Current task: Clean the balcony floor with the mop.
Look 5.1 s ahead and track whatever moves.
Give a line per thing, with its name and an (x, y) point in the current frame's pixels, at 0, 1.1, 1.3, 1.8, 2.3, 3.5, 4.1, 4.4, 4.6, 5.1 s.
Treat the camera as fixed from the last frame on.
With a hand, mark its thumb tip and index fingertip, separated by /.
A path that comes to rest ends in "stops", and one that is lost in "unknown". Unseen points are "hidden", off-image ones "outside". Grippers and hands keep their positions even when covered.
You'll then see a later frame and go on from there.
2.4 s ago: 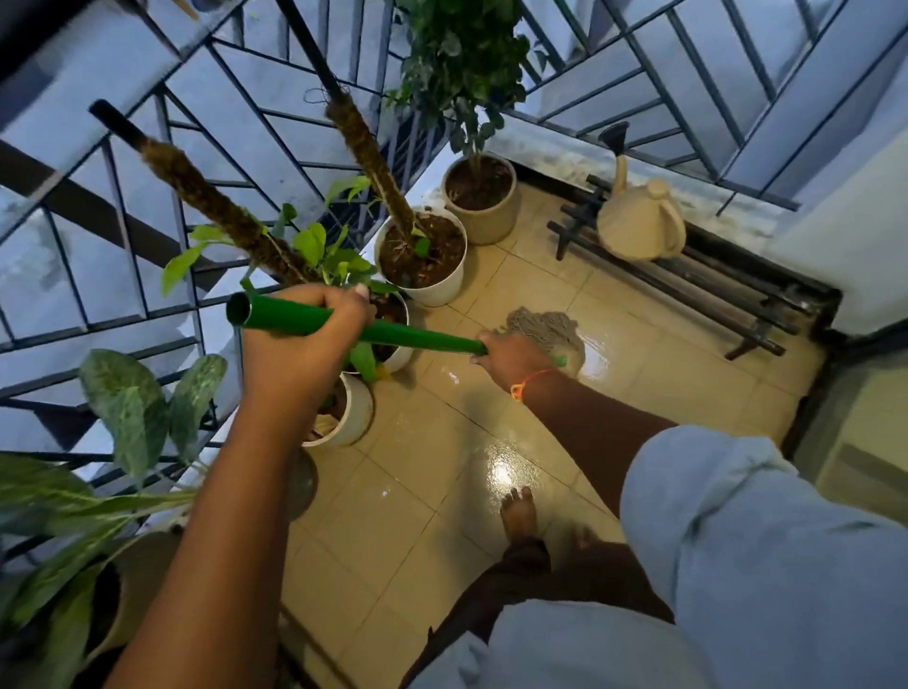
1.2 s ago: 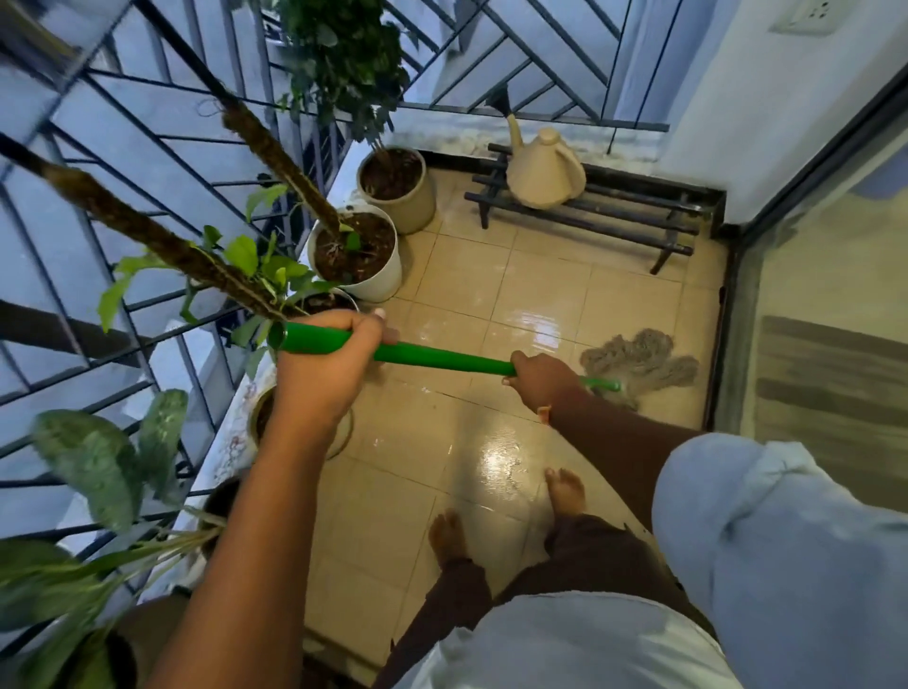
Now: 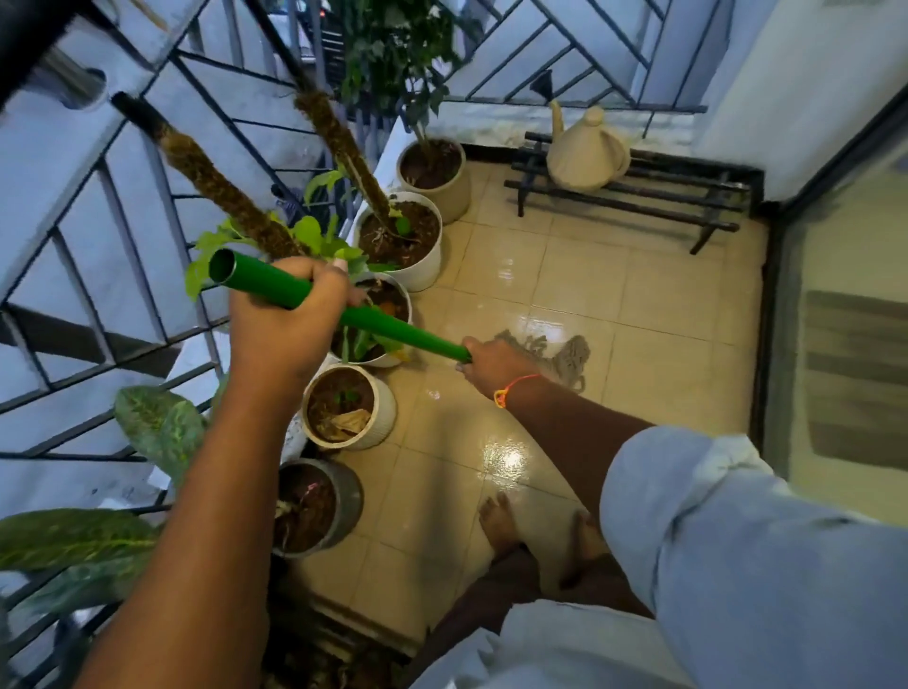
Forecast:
green-handled string mop: (443, 348) (555, 414) (471, 404) (294, 431) (426, 413) (340, 375) (317, 352) (354, 390) (397, 446) (680, 662)
left hand: (332, 257)/(359, 290) (441, 353)/(458, 379) (329, 333)/(344, 362) (109, 362)/(155, 385) (293, 303)/(318, 324) (173, 262)/(197, 280) (253, 303)/(277, 321) (327, 378)/(340, 382) (358, 436)/(366, 437) (570, 676)/(586, 688)
right hand: (459, 363)/(468, 355) (566, 424)/(579, 415) (481, 416)/(496, 401) (328, 444)/(341, 426) (445, 428)/(454, 413) (382, 409)/(397, 394) (340, 341)/(347, 342) (136, 388)/(176, 416) (161, 558)/(233, 521) outside

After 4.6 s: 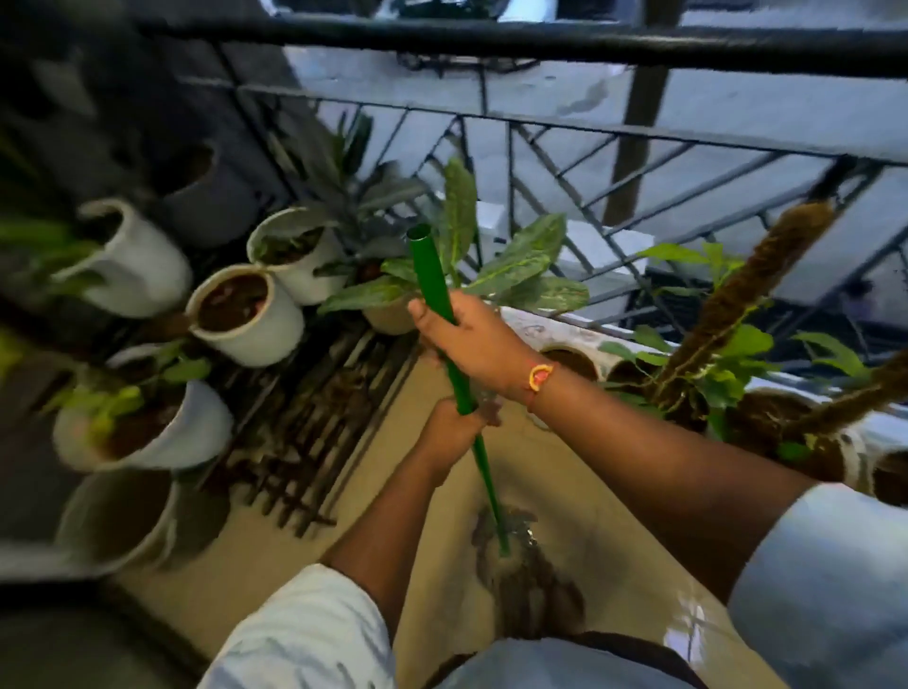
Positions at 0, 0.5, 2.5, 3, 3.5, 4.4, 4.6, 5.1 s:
green-handled string mop: (477, 443) (289, 660) (382, 479) (248, 512) (378, 401) (510, 405) (589, 432) (857, 521)
left hand: (498, 407)/(497, 414) (309, 562)/(298, 573) unknown
right hand: (404, 304)/(424, 335) (67, 589)/(138, 603) (341, 517)/(398, 501) (213, 551)/(253, 532) (274, 397)/(310, 386) (532, 370)/(540, 403) (634, 391)/(649, 430) outside

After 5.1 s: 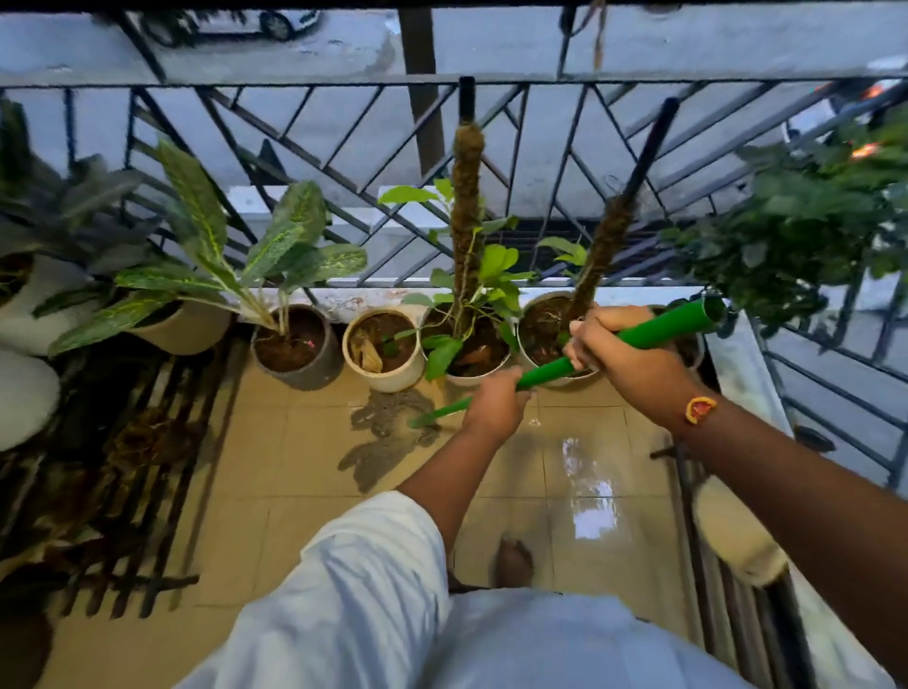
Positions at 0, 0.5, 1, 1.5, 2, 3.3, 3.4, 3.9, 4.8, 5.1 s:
green-handled string mop: (532, 378) (460, 365) (278, 361) (255, 386) (405, 387) (719, 345) (753, 395) (486, 345) (336, 454) (382, 515)
left hand: (524, 395)/(525, 388) (460, 385)/(464, 371) (290, 378)/(300, 371) (264, 392)/(273, 395) (412, 399)/(409, 393) (711, 410)/(713, 411) (712, 399)/(708, 390) (484, 368)/(480, 358) (330, 467)/(338, 458) (368, 524)/(373, 513)
right hand: (575, 320)/(600, 360) (470, 302)/(488, 341) (247, 326)/(253, 356) (235, 374)/(252, 391) (429, 377)/(445, 392) (758, 378)/(820, 393) (751, 351)/(805, 369) (479, 286)/(491, 302) (354, 437)/(359, 445) (412, 500)/(413, 502)

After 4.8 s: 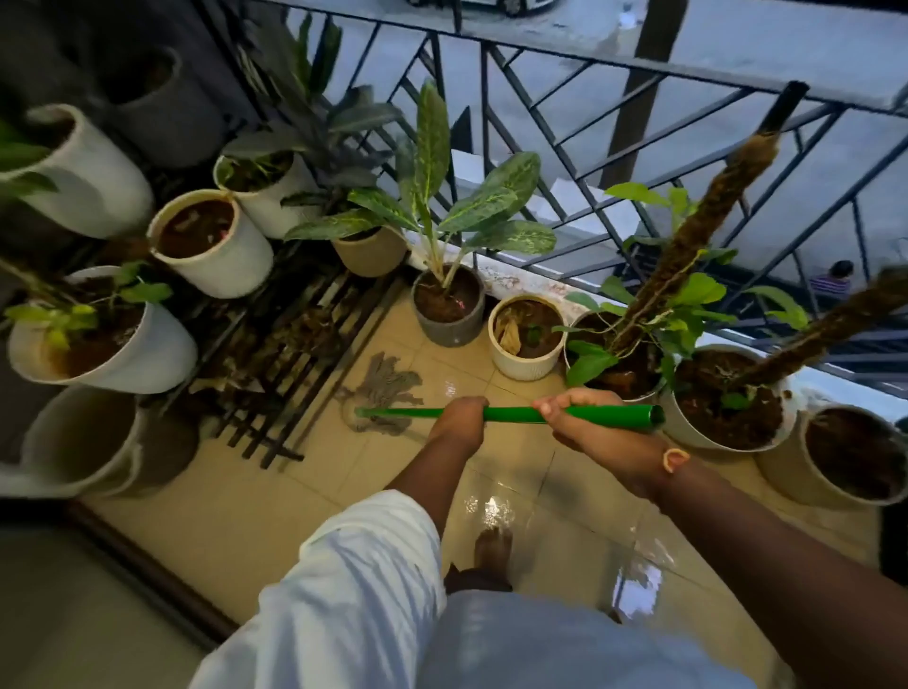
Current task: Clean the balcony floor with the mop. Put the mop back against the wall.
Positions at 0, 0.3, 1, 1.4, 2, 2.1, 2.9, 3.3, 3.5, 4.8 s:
green-handled string mop: (499, 413) (526, 489) (498, 547) (562, 465) (710, 434) (710, 430) outside outside outside hidden
left hand: (477, 422)/(484, 417) (497, 489)/(502, 481) (471, 539)/(477, 531) (546, 468)/(535, 455) (675, 446)/(671, 431) (670, 446)/(669, 434) outside outside outside unknown
right hand: (544, 407)/(541, 416) (585, 492)/(578, 494) (544, 544)/(554, 547) (593, 439)/(621, 442) (800, 357)/(782, 370) (828, 352)/(772, 364) outside unknown

